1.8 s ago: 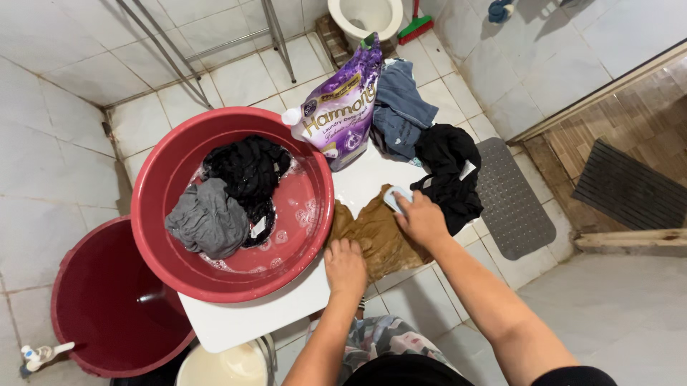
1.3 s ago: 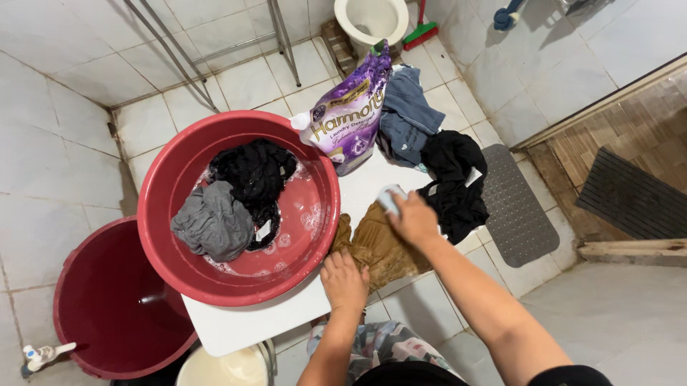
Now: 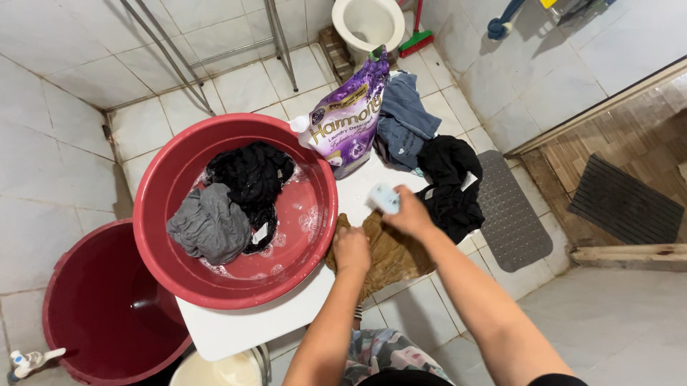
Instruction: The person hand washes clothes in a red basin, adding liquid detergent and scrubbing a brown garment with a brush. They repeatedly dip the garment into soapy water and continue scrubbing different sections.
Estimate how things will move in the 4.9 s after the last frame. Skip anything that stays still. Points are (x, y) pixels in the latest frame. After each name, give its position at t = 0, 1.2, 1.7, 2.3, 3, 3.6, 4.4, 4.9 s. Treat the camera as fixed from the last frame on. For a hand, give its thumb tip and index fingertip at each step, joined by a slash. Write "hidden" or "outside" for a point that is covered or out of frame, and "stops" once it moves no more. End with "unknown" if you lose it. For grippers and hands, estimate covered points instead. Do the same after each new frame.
light blue scrub brush: (384, 198) (375, 246) (399, 227) (203, 210) (394, 239) (386, 233) (402, 220) (397, 223)
brown garment: (389, 252) (390, 237) (378, 255) (372, 255) (376, 260) (377, 250) stops
left hand: (364, 238)/(359, 236) (366, 271)/(370, 264) (364, 277)/(369, 262) (347, 286)/(341, 258) (370, 301)/(369, 264) (371, 288)/(367, 253) stops
right hand: (385, 217)/(395, 190) (378, 259)/(372, 234) (397, 242)/(398, 221) (223, 231)/(206, 206) (386, 241)/(397, 222) (379, 250)/(383, 228) (394, 240)/(398, 219) (385, 239)/(391, 219)

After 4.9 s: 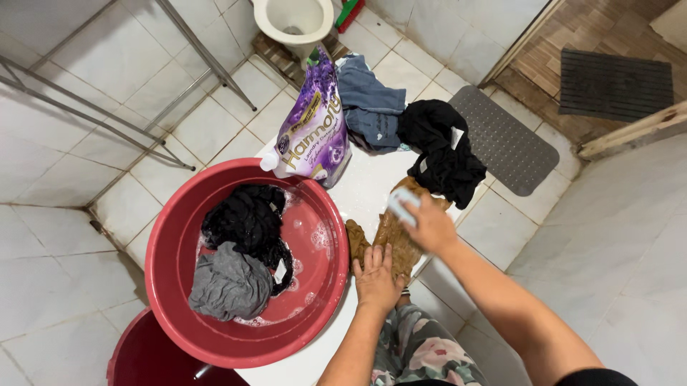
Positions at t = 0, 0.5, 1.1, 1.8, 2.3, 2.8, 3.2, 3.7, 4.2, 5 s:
light blue scrub brush: (405, 206) (389, 233) (414, 200) (449, 223) (423, 203) (424, 158) (419, 197) (408, 190) (408, 190) (383, 224)
brown garment: (396, 236) (406, 215) (400, 231) (405, 232) (393, 235) (397, 219) (393, 223) (396, 233) (396, 230) (398, 209)
left hand: (401, 278)/(385, 245) (400, 277)/(385, 245) (402, 278)/(386, 243) (398, 229)/(392, 228) (372, 203)/(372, 198) (372, 220)/(358, 218) (384, 231)/(358, 217) (385, 233)/(366, 214) (384, 229)/(373, 219) (389, 243)/(380, 239)
right hand: (399, 225)/(397, 204) (393, 243)/(386, 221) (410, 220)/(405, 199) (445, 231)/(440, 216) (428, 212)/(403, 185) (419, 170)/(420, 147) (414, 211)/(423, 184) (399, 219)/(399, 212) (441, 196)/(445, 191) (398, 243)/(376, 218)

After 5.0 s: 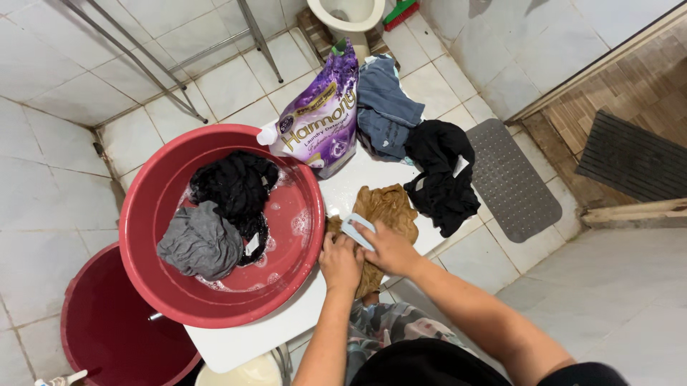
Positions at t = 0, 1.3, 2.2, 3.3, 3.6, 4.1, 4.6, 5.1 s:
light blue scrub brush: (360, 231) (400, 226) (405, 251) (402, 224) (401, 217) (408, 235) (398, 226) (376, 180)
brown garment: (380, 221) (374, 235) (398, 225) (374, 210) (374, 220) (376, 229) (378, 236) (386, 243)
left hand: (360, 250)/(354, 243) (368, 226)/(361, 207) (411, 204)/(422, 200) (369, 254)/(351, 218) (364, 236)/(347, 220) (349, 236)/(336, 228) (354, 254)/(333, 227) (352, 220)/(346, 217)
right hand: (368, 253)/(355, 223) (395, 240)/(411, 213) (403, 237)/(390, 212) (401, 236)/(407, 217) (393, 227)/(405, 211) (409, 246)/(403, 232) (407, 244)/(412, 217) (380, 196)/(381, 175)

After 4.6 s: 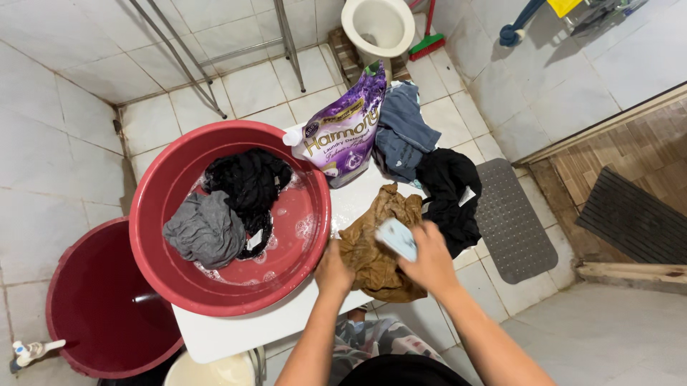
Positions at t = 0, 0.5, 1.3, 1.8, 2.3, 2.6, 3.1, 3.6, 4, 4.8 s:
light blue scrub brush: (397, 240) (381, 194) (369, 220) (373, 215) (377, 208) (352, 236) (354, 227) (358, 219) (397, 202) (351, 245)
brown garment: (376, 249) (382, 257) (385, 257) (376, 257) (373, 255) (386, 239) (382, 246) (378, 245) (373, 243) (393, 239)
left hand: (350, 264)/(333, 235) (352, 230)/(346, 227) (345, 255)/(341, 253) (342, 261)/(336, 259) (337, 270)/(332, 265) (336, 275)/(330, 271) (335, 281)/(327, 279) (334, 283)/(326, 281) (351, 254)/(341, 239) (341, 259)/(341, 263)
right hand: (403, 260)/(411, 234) (382, 210)/(385, 190) (375, 236)/(370, 220) (370, 231)/(369, 210) (373, 227)/(373, 207) (355, 258)/(350, 236) (360, 250)/(353, 230) (363, 233)/(357, 219) (393, 213)/(406, 193) (350, 263)/(348, 240)

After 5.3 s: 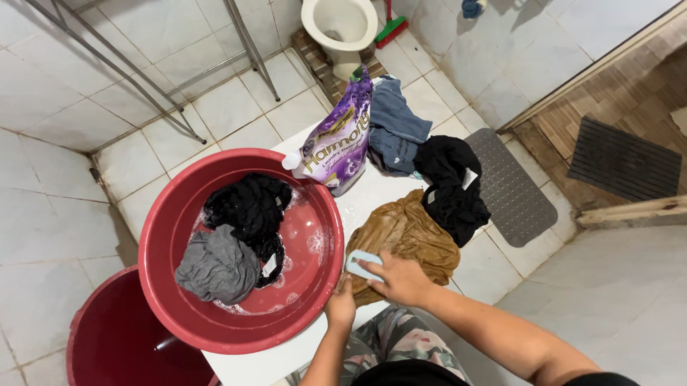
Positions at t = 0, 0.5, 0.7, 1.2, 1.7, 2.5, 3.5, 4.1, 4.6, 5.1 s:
light blue scrub brush: (366, 266) (374, 253) (396, 214) (390, 216) (421, 204) (426, 177) (368, 253) (367, 258) (371, 254) (372, 248)
brown garment: (405, 242) (403, 239) (388, 258) (392, 258) (398, 252) (388, 243) (395, 239) (394, 241) (392, 244) (390, 260)
left hand: (349, 279)/(346, 274) (354, 278)/(353, 274) (353, 298)/(355, 300) (371, 273)/(359, 275) (366, 268)/(350, 267) (361, 296)/(356, 284) (363, 280)/(362, 280) (363, 304)/(360, 305) (366, 312)/(361, 314) (367, 317)/(362, 318)
right hand: (374, 278)/(365, 254) (380, 267)/(372, 246) (395, 230)/(391, 210) (390, 231)/(401, 212) (426, 219)/(416, 196) (427, 188)/(423, 170) (367, 267)/(371, 244) (375, 272)/(368, 250) (379, 275)/(371, 250) (381, 267)/(368, 244)

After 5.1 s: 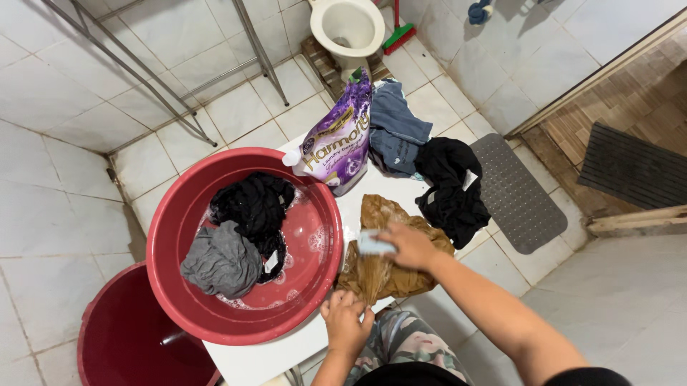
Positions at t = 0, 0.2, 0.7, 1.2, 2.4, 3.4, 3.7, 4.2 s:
light blue scrub brush: (376, 243) (380, 208) (450, 257) (440, 255) (390, 223) (388, 241) (376, 261) (378, 267)
brown garment: (393, 255) (390, 261) (406, 246) (400, 259) (388, 240) (391, 230) stops
left hand: (369, 310)/(365, 311) (370, 308)/(364, 307) (401, 250)/(397, 233) (388, 232)/(388, 232) (368, 292)/(365, 289) stops
right hand: (384, 261)/(372, 239) (385, 225)/(378, 204) (446, 269)/(454, 255) (438, 262)/(430, 243) (391, 234)/(388, 214) (390, 258)/(384, 235) (379, 277)/(372, 252) (381, 281)/(375, 256)

